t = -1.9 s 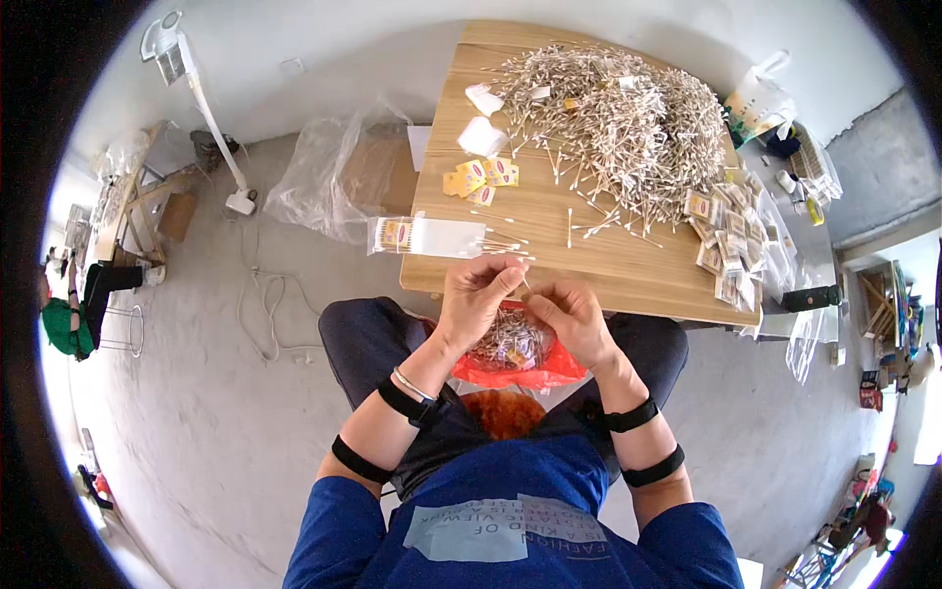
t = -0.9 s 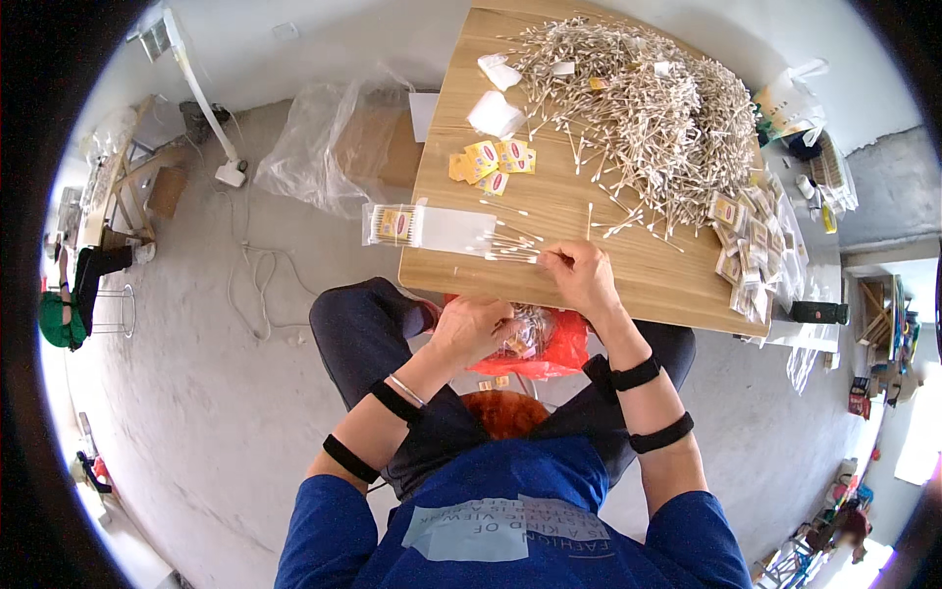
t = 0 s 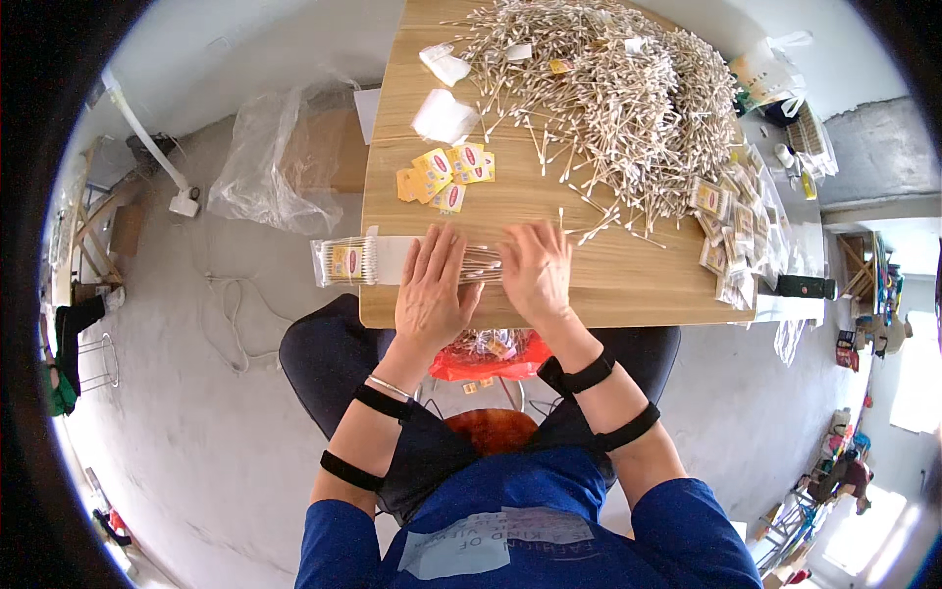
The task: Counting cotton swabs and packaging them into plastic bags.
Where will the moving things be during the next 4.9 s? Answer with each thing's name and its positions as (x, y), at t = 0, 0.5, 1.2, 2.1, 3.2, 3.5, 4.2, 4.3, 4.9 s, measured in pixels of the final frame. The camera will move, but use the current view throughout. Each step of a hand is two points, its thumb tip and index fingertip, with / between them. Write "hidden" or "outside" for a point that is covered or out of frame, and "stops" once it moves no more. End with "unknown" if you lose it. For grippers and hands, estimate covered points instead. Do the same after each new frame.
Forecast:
row of cotton swabs: (481, 264) (485, 267) (455, 263) (467, 255) (463, 262) stops
left hand: (471, 283)/(457, 235) (476, 282)/(455, 232) (431, 269)/(421, 230) (433, 243)/(427, 209) (427, 249)/(434, 216) (418, 249)/(431, 214) (409, 250)/(421, 213) (413, 249)/(424, 213) (418, 248)/(433, 218)
right hand: (507, 250)/(510, 236) (523, 243)/(529, 239) (454, 311)/(477, 248) (472, 266)/(498, 208) (497, 239)/(490, 214) (500, 234)/(492, 208) (477, 257)/(469, 228) (479, 254)/(472, 228) (483, 243)/(477, 215)

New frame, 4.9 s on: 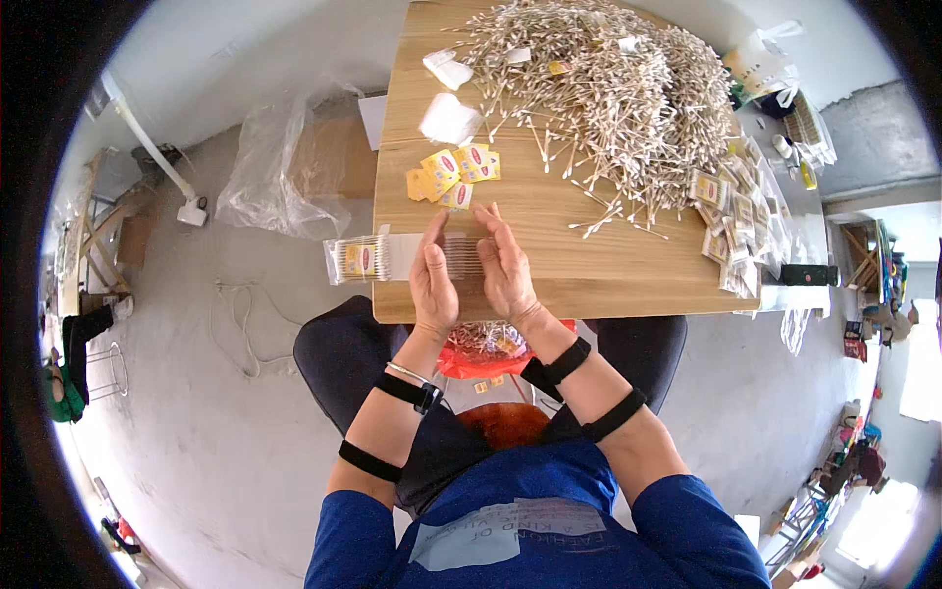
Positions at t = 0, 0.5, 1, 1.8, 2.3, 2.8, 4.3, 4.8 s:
single cotton swab: hidden (586, 221) (530, 218) stops
left hand: (426, 246)/(439, 217) (419, 245)/(431, 218) (420, 245)/(427, 215) (425, 243)/(431, 213) (426, 244)/(433, 214) (425, 243)/(437, 214) (483, 300)/(463, 262) (484, 291)/(461, 253)
right hand: (488, 239)/(482, 213) (576, 224)/(578, 214) (475, 224)/(475, 219) (543, 222)/(541, 208) (501, 240)/(494, 220) (491, 253)/(496, 214) (474, 281)/(477, 225) (472, 281)/(476, 225)

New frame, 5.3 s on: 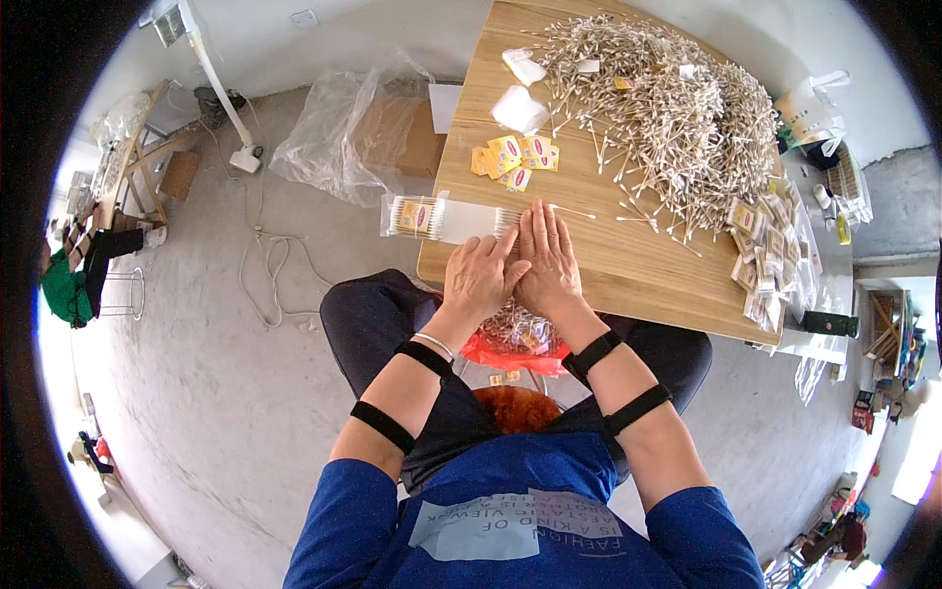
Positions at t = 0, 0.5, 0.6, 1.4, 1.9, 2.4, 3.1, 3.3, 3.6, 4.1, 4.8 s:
row of cotton swabs: (509, 224) (512, 223) (511, 224) (511, 227) (510, 228) (495, 229) (499, 228) (490, 233) (480, 230) (452, 227) (455, 219)
left hand: (528, 262)/(512, 226) (529, 255)/(511, 220) (525, 254)/(510, 221) (508, 247)/(511, 214) (504, 243)/(508, 212) (470, 207)/(479, 185) (469, 207)/(486, 193) (459, 206)/(470, 188) (400, 203)/(392, 182) (404, 205)/(410, 192) (391, 196)/(405, 182)
right hand: (514, 257)/(529, 210) (514, 253)/(529, 210) (514, 253)/(528, 210) (506, 267)/(528, 216) (501, 262)/(527, 219) (482, 260)/(514, 220) unknown

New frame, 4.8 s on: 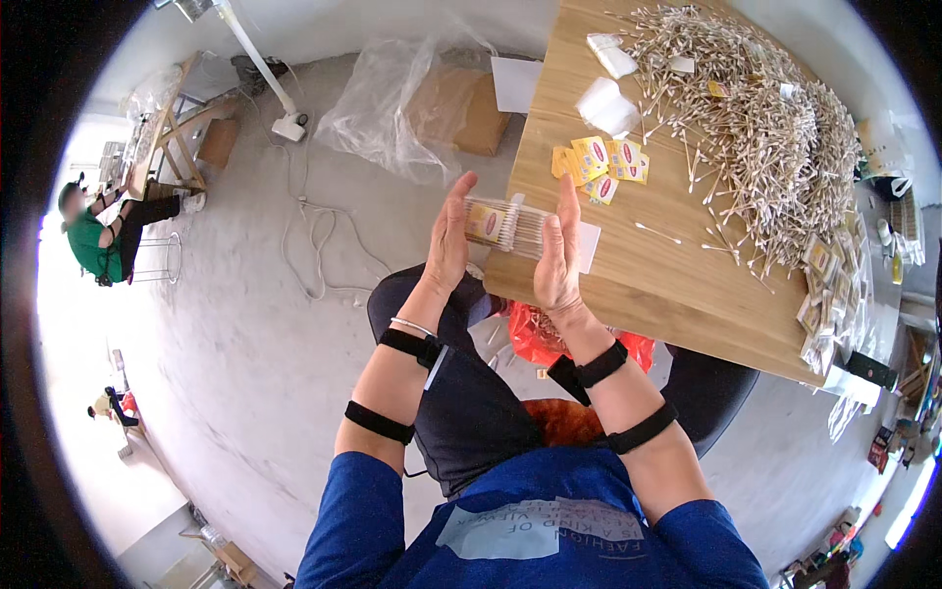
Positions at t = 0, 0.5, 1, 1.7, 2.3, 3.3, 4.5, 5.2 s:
left hand: (456, 196)/(470, 175) (455, 203)/(477, 178) (466, 226)/(466, 237) (498, 207)/(500, 208) (496, 224)/(501, 239) (485, 222)/(493, 227) (486, 227)/(490, 234) (488, 210)/(492, 213)
right hand: (548, 213)/(568, 180) (516, 212)/(541, 176) (510, 211)/(528, 171) (497, 212)/(507, 176) (502, 204)/(510, 176) stops

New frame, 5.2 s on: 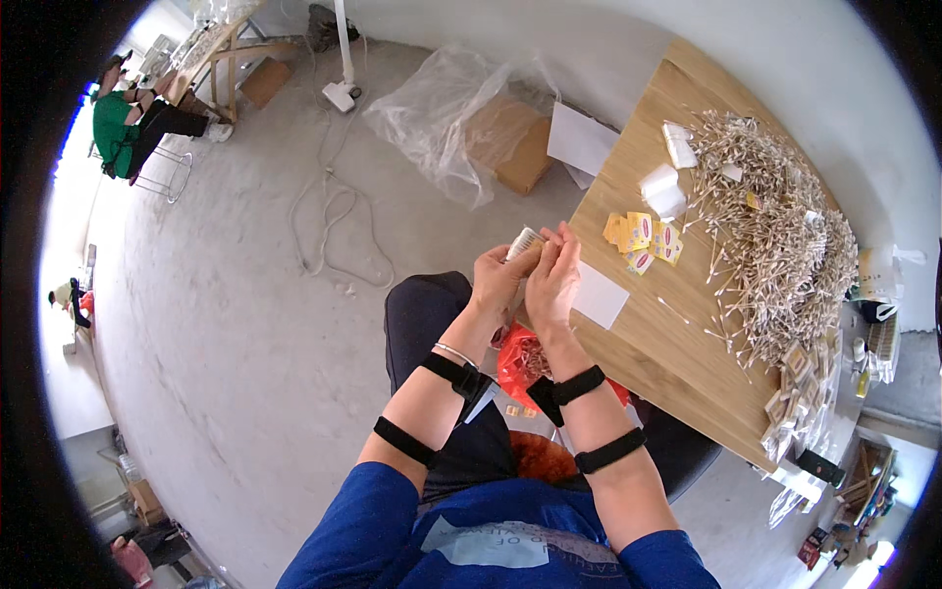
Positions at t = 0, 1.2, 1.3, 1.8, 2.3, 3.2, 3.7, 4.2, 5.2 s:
clear swab bag with yellow label: (525, 247) (532, 253) (523, 251) (524, 271) (615, 329) (635, 387) (644, 416) (635, 431) (619, 442)
left hand: (533, 246)/(532, 249) (525, 223)/(508, 233) (512, 217)/(494, 224) (515, 236)/(500, 236) (632, 308)/(609, 302) (624, 432)/(641, 407) (648, 450)/(663, 423) (652, 460)/(669, 429) (630, 463)/(655, 435)
right hand: (548, 247)/(559, 224) (562, 251)/(594, 226) (567, 249)/(593, 227) (601, 234)/(528, 209) (694, 300)/(615, 282) (630, 388)/(642, 377) (732, 504)/(675, 410) (668, 525)/(656, 432) (669, 455)/(685, 436)

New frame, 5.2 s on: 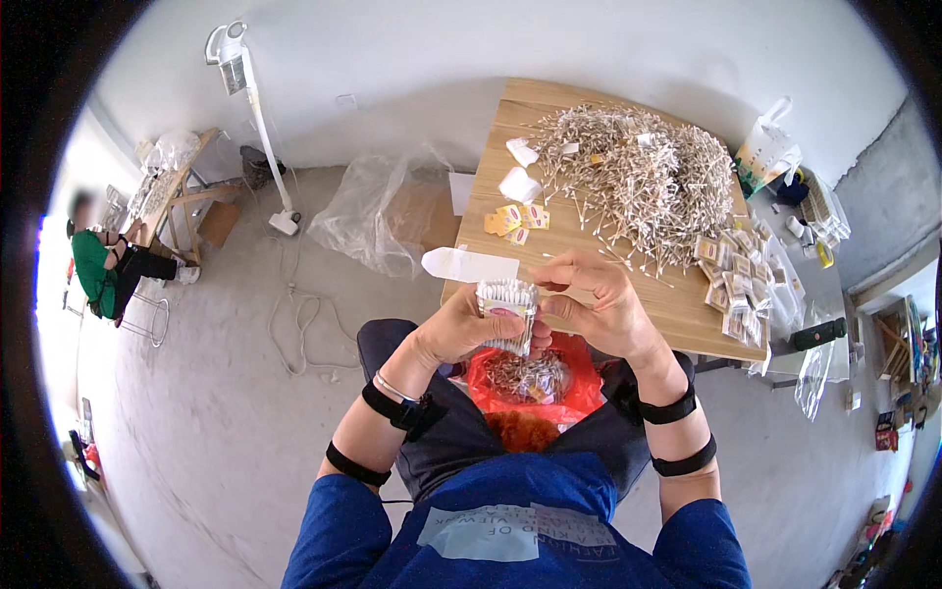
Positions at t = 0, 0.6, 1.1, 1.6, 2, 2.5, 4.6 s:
clear swab bag with yellow label: (506, 314) (507, 316) (519, 314) (524, 306) (526, 307) (506, 296) (546, 298)
left hand: (522, 324)/(539, 304) (526, 329)/(537, 309) (536, 336)/(544, 317) (537, 327)/(545, 310) (539, 324)/(550, 309) (525, 315)/(535, 296) (549, 299)/(549, 292)
right hand: (545, 302)/(538, 274) (539, 302)/(545, 297) (546, 294)/(549, 284) (529, 286)/(538, 274) (532, 295)/(536, 281) (594, 328)/(571, 335) (558, 293)/(558, 288)

